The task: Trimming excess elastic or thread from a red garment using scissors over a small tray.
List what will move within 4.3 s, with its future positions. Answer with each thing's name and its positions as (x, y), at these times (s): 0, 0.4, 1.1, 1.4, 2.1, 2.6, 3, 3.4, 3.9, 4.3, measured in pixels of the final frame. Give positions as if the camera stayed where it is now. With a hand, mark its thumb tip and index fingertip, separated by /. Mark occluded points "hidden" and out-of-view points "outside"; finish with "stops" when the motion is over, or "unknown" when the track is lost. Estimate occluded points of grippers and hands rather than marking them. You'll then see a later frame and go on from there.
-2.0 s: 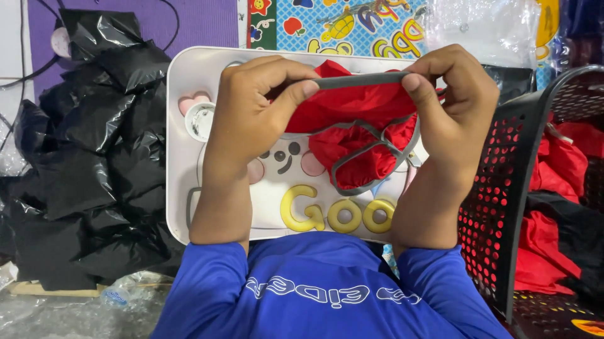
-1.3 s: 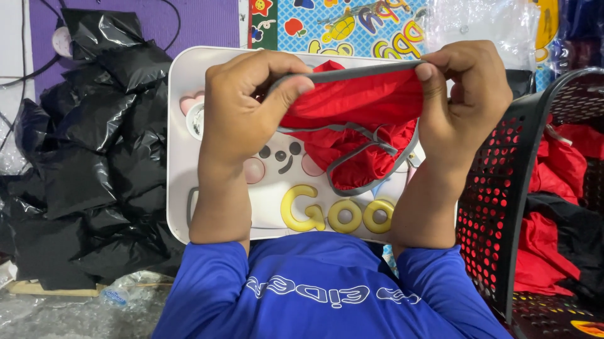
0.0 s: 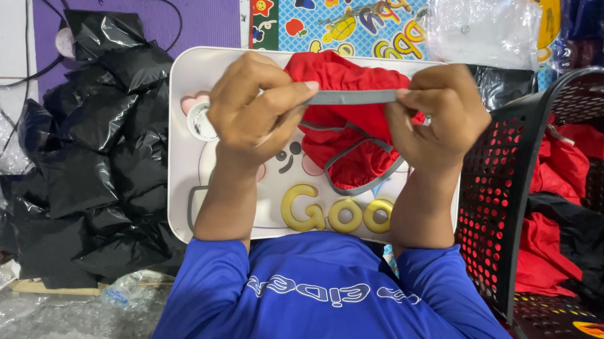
red garment with gray elastic trim: (349, 118) (352, 127) (349, 122) (341, 106) (349, 112) (344, 114) (346, 118) (350, 129) (348, 124) (348, 116)
left hand: (308, 74)/(312, 86) (334, 87)/(337, 100) (305, 77)/(313, 88) (276, 59)/(257, 67) (288, 55)/(296, 76) (281, 83)/(302, 68) (308, 87)/(331, 68) (337, 100)/(345, 78) (311, 81)/(326, 77) (311, 73)/(335, 63)
right hand: (396, 84)/(409, 99) (354, 108)/(365, 107) (376, 86)/(386, 93) (426, 93)/(415, 103) (443, 57)/(440, 66) (429, 60)/(428, 65) (402, 68)/(404, 50) (378, 76)/(380, 80) (389, 81)/(391, 90) (401, 81)/(401, 86)

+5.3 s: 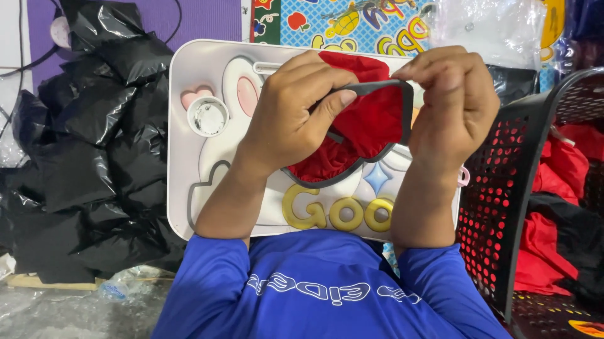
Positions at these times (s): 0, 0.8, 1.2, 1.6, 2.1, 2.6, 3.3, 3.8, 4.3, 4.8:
red garment with gray elastic trim: (359, 121) (370, 84) (370, 80) (373, 86) (352, 105) (377, 99) (372, 89) (368, 92) (356, 93) (347, 100)
left hand: (353, 91)/(354, 91) (281, 70)/(293, 59) (279, 57)/(294, 42) (298, 62)/(309, 60) (319, 81)/(337, 77) (314, 100)/(311, 72) (268, 73)/(286, 60) (297, 81)/(303, 66) (299, 77)/(305, 69) (310, 80)/(332, 74)
right hand: (454, 71)/(418, 80) (491, 54)/(499, 53) (504, 42)/(508, 52) (488, 43)/(491, 33) (378, 82)/(410, 35) (477, 44)/(477, 50) (485, 46)/(492, 57) (488, 43)/(491, 54) (448, 36)/(450, 32) (394, 77)/(395, 51)

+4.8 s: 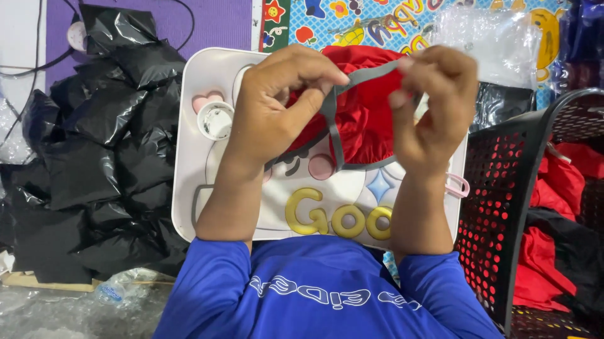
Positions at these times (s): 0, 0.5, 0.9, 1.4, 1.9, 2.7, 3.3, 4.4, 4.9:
red garment with gray elastic trim: (357, 108) (354, 116) (354, 117) (346, 124) (361, 121) (357, 121) (361, 124) (354, 131) (352, 133)
pink-handled scissors: (453, 184) (453, 184) (453, 184) (453, 184) (453, 184) (453, 184) (453, 184) (427, 173) (432, 178)
left hand: (322, 88)/(344, 83) (354, 106)/(369, 66) (353, 102)/(354, 92) (360, 106)/(350, 101) (355, 104)/(354, 94) (355, 110)/(358, 100) (352, 101)/(361, 92) (344, 92)/(326, 78) (346, 88)/(328, 42)
right hand: (401, 88)/(403, 65) (380, 87)/(379, 81) (374, 89)/(377, 87) (363, 97)/(372, 96) (385, 92)/(385, 87) (379, 97)/(375, 93) (397, 91)/(393, 98) (439, 203)/(447, 187) (434, 216)/(450, 195)

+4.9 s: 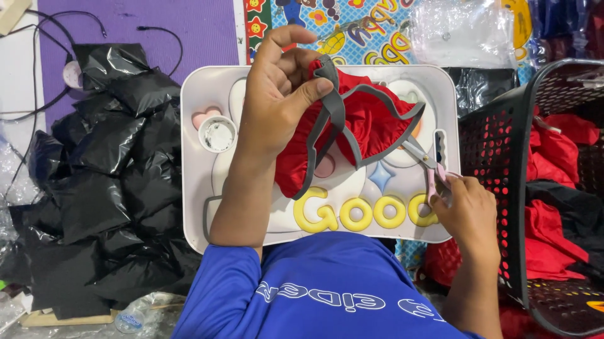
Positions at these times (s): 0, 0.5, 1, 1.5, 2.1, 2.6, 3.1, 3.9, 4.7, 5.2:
pink-handled scissors: (428, 163) (469, 172) (411, 150) (378, 128) (377, 128) (396, 126) (374, 129) (396, 128) (374, 132) (377, 130)
left hand: (333, 81)/(311, 41) (331, 79)/(317, 55) (339, 88)/(329, 67) (344, 93)/(333, 70) (342, 93)/(331, 69) (344, 95)/(332, 70) (344, 97)/(333, 75) (346, 97)/(329, 73) (346, 101)/(333, 76) (347, 101)/(336, 75)
right hand: (436, 199)/(449, 177) (480, 214)/(499, 194) (386, 197)/(415, 172) (369, 166)/(395, 166) (372, 162)/(397, 171) (365, 174)/(400, 161) (355, 171)/(388, 172) (363, 175)/(396, 158) (355, 166)/(390, 173) (378, 165)/(389, 171)

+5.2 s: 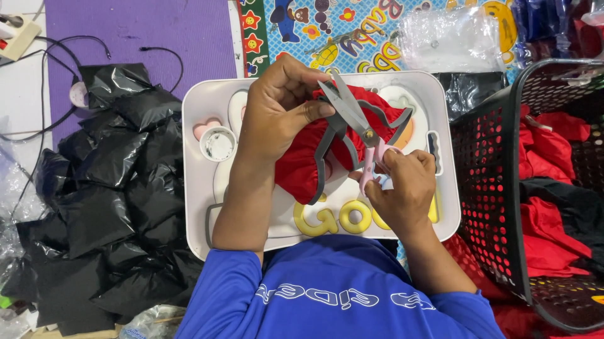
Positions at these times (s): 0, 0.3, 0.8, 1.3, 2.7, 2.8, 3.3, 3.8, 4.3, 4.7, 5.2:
red garment with gray elastic trim: (332, 137) (333, 136) (334, 138) (333, 137) (330, 138) (330, 138) (328, 136) (328, 135) (327, 136) (328, 131) (328, 125)
pink-handled scissors: (369, 135) (380, 132) (371, 137) (381, 141) (376, 144) (375, 144) (369, 143) (366, 139) (368, 138) (427, 121) (423, 137)
left hand: (336, 106)/(324, 82) (335, 107)/(327, 83) (342, 112)/(335, 82) (338, 106)/(334, 75) (325, 93)/(310, 80) (325, 93)/(310, 81) (322, 88)/(309, 76) (323, 86)/(312, 76) (321, 83)/(309, 73) (303, 79)/(314, 72) (308, 82)/(305, 55)
right hand: (372, 167)/(382, 172) (356, 173)/(388, 173) (361, 169)/(380, 160) (361, 177)/(386, 165) (368, 164)/(393, 184) (366, 165)/(390, 180) (360, 174)/(385, 184) (354, 173)/(389, 184) (356, 174)/(385, 179) (412, 160)/(436, 152) (432, 162)/(443, 171)

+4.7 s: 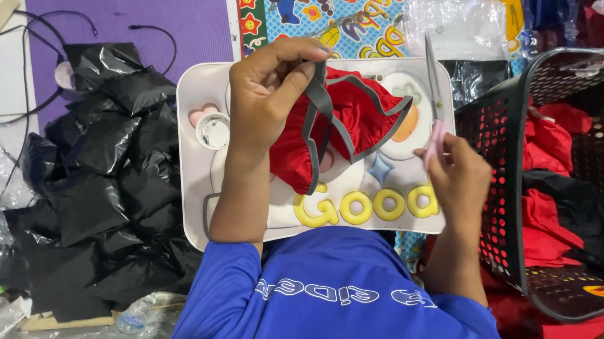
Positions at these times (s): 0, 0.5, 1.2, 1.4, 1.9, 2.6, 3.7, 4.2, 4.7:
red garment with gray elastic trim: (336, 121) (336, 114) (337, 107) (341, 109) (346, 100) (358, 83) (345, 100) stops
pink-handled scissors: (438, 111) (428, 127) (450, 133) stops
left hand: (310, 63)/(323, 56) (316, 66)/(314, 37) (304, 58)/(318, 38) (329, 74)/(335, 36) (316, 91)/(345, 50) (325, 63)/(351, 64) (330, 72)/(332, 80) (330, 67)/(332, 81) (327, 55)/(330, 68)
right hand: (416, 151)/(440, 143) (434, 152)/(445, 162) (436, 145)/(441, 130) (388, 106)/(395, 97) (365, 59)/(363, 49) (348, 71)/(364, 41) (370, 59)/(366, 57) (389, 50)/(381, 67) (351, 68)/(352, 70)

